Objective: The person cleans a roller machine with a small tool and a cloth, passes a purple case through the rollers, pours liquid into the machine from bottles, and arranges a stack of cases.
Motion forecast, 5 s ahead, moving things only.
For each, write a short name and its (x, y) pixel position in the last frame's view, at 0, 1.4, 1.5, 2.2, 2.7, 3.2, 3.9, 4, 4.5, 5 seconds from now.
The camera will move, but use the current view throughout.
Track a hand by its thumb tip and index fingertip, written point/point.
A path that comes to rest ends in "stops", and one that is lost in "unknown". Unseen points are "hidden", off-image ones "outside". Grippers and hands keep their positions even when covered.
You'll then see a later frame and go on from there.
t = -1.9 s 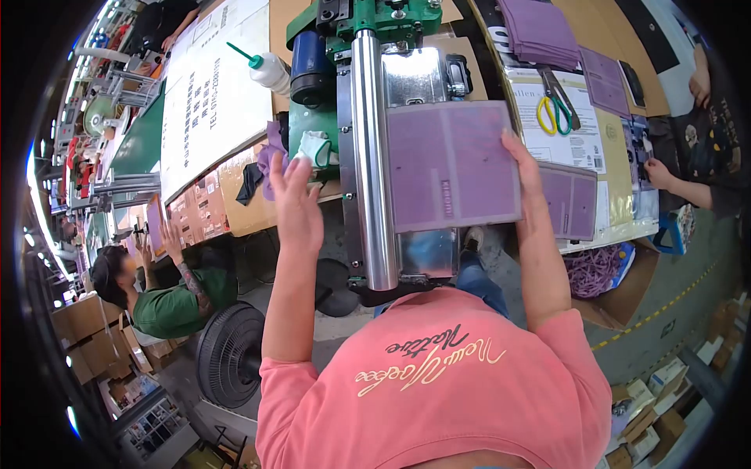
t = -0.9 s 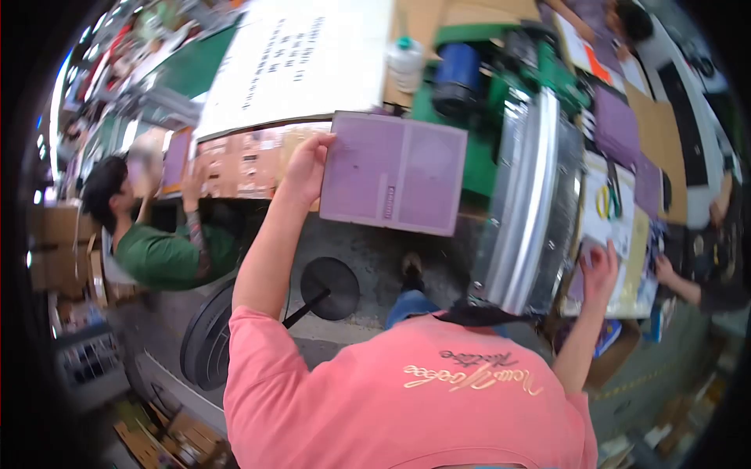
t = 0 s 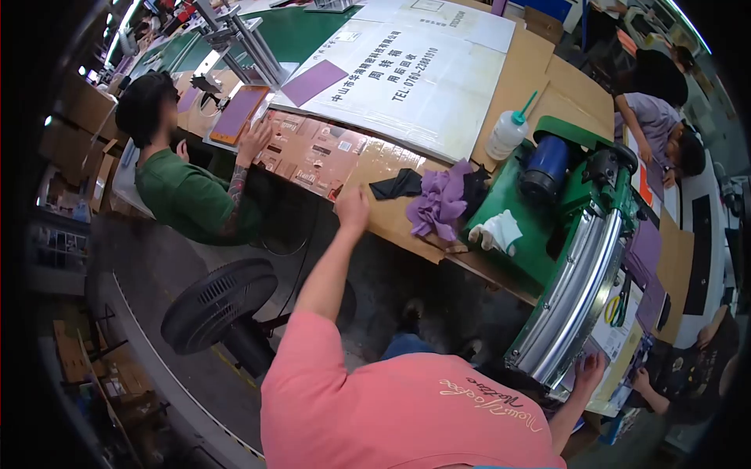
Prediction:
purple tablet case: (588, 356) (592, 375) (592, 375) (596, 385) (595, 387) (612, 405) (619, 349) (619, 343) (599, 328) (552, 293)
left hand: (363, 190)/(360, 191) (568, 378)/(566, 360) (569, 378)/(568, 359) (569, 382)/(568, 365) (569, 382)/(570, 366) (599, 373)/(596, 368) (575, 404)/(570, 407) (569, 387)/(569, 381) (574, 293)/(548, 243) (519, 251)/(521, 240)
right hand: (602, 356)/(597, 353) (594, 389)/(591, 391) (594, 387)/(591, 389) (595, 388)/(598, 387) (595, 397)/(595, 398) (613, 411)/(616, 403) (634, 358)/(640, 340) (633, 355)/(638, 338) (612, 338)/(618, 323) (609, 331)/(626, 315)

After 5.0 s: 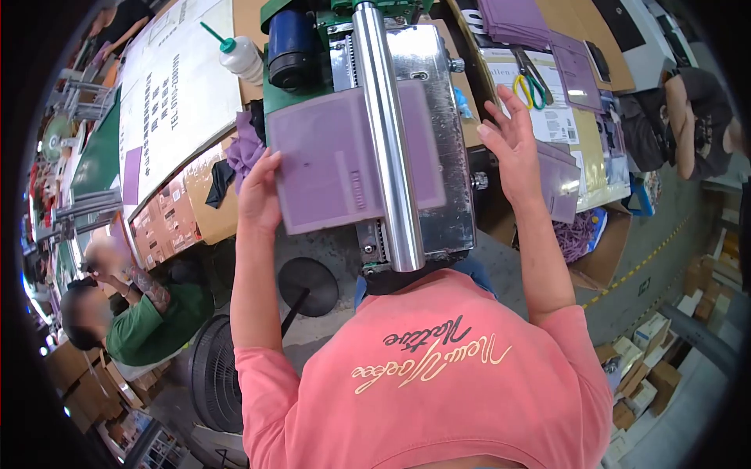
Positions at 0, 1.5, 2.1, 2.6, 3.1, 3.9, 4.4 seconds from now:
purple tablet case: (354, 156) (445, 151) (368, 160) (298, 168) (138, 84) (136, 75) (136, 75)
squeeze bottle with green nozzle: (242, 60) (242, 60) (242, 60) (242, 60) (242, 60) (222, 58) (213, 148)
left hand: (277, 159)/(284, 141) (295, 154)/(276, 141) (283, 155)/(290, 140) (177, 179)/(188, 175) (148, 112)/(132, 98) (241, 69)/(215, 70) (226, 172)/(203, 137)
right hand: (482, 132)/(496, 93) (526, 114)/(507, 105) (503, 125)/(503, 101) (523, 146)/(528, 125) (552, 198)/(553, 188) (557, 219)/(554, 212) (565, 222)/(561, 215)

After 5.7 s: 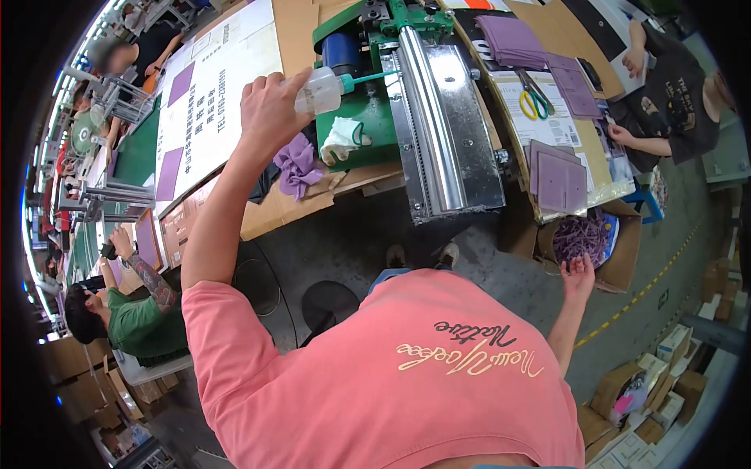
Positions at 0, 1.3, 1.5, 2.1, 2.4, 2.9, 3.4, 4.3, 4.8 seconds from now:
squeeze bottle with green nozzle: (317, 91) (322, 213) (323, 210) (312, 111) (309, 71) (311, 60) (308, 97) (321, 207) (324, 212)
left hand: (305, 107)/(307, 71) (290, 232)/(324, 187) (291, 231)/(325, 186) (295, 125)/(308, 86) (296, 84)/(305, 48) (293, 67)/(294, 48) (292, 106)/(300, 74) (293, 224)/(324, 179) (295, 228)/(327, 185)
right hand: (587, 258)/(583, 254) (579, 233)/(575, 229) (578, 233)/(575, 229) (582, 234)/(579, 231) (582, 231)/(578, 228) (580, 231)/(576, 228) stops

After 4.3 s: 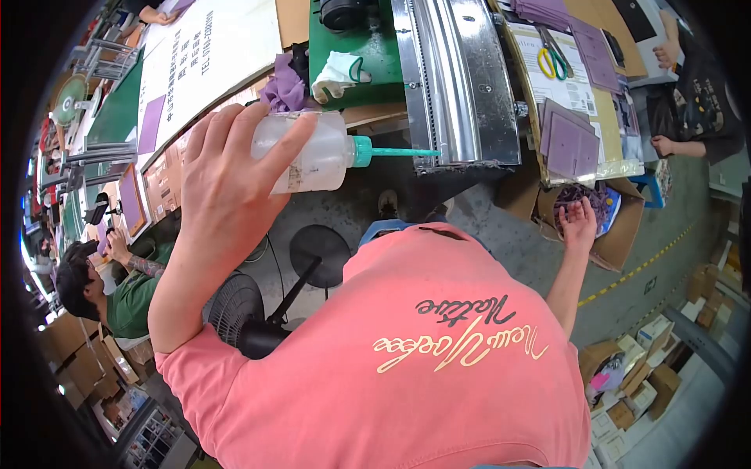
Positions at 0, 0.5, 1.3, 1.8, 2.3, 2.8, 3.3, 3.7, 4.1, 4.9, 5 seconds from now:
squeeze bottle with green nozzle: (305, 151) (308, 158) (311, 8) outside (300, 112) (302, 156) (304, 154) (304, 152) (303, 146) (262, 97) (255, 85)
left hand: (272, 173)/(310, 116) (274, 177)/(313, 123) (285, 19)/outside outside (273, 131)/(305, 75) (276, 181)/(306, 124) (284, 178)/(309, 125) (277, 169)/(306, 117) (284, 172)/(302, 116) (263, 105)/(246, 88) (257, 89)/(242, 77)

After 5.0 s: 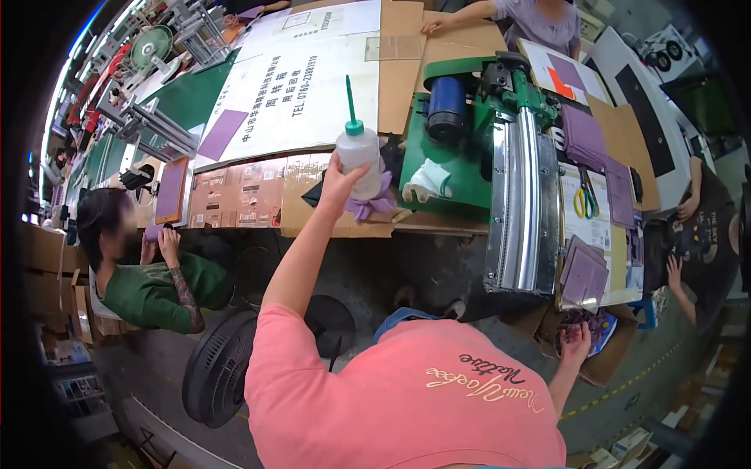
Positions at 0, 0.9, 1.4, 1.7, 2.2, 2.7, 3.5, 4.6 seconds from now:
squeeze bottle with green nozzle: (359, 161) (402, 104) (398, 107) stops
crumpled purple cloth: (373, 202) (373, 202) (373, 202) (373, 202) (373, 202) (373, 202) (364, 183) (356, 178)
left hand: (369, 170)/(353, 150) (409, 116)/(384, 99) (385, 120)/(377, 107) (367, 164)/(358, 151) (364, 296)/(361, 287) (359, 271)/(356, 267) (363, 225)/(353, 214) (354, 212)/(352, 204)
right hand: (586, 326)/(582, 324) (569, 349)/(564, 349) (540, 290)/(537, 289) (533, 284)/(530, 283) (518, 309)/(515, 301) (465, 326)/(462, 316) (381, 240)/(381, 237) (368, 209)/(365, 215)

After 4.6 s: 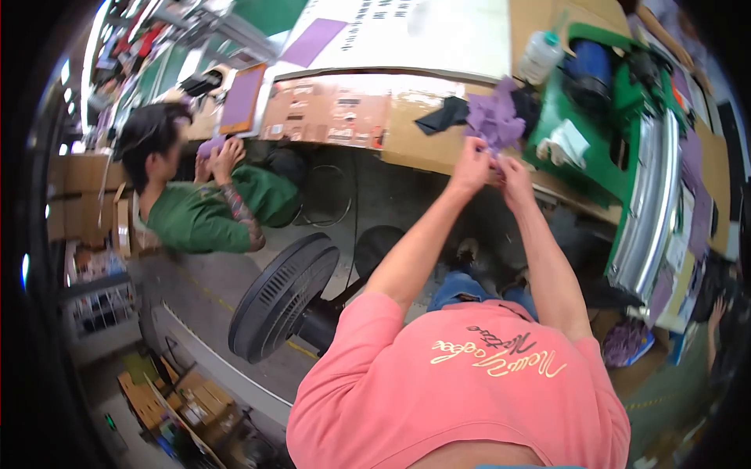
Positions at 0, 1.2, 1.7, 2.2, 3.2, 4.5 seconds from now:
left hand: (484, 154)/(483, 144) (467, 132)/(463, 122) (480, 134)/(476, 126) (476, 152)/(473, 145) (480, 132)/(453, 116) (450, 241)/(446, 239)
right hand: (500, 155)/(495, 160) (509, 141)/(505, 151) (502, 132)/(498, 140) (504, 152)/(500, 144) (583, 449)/(575, 455) outside

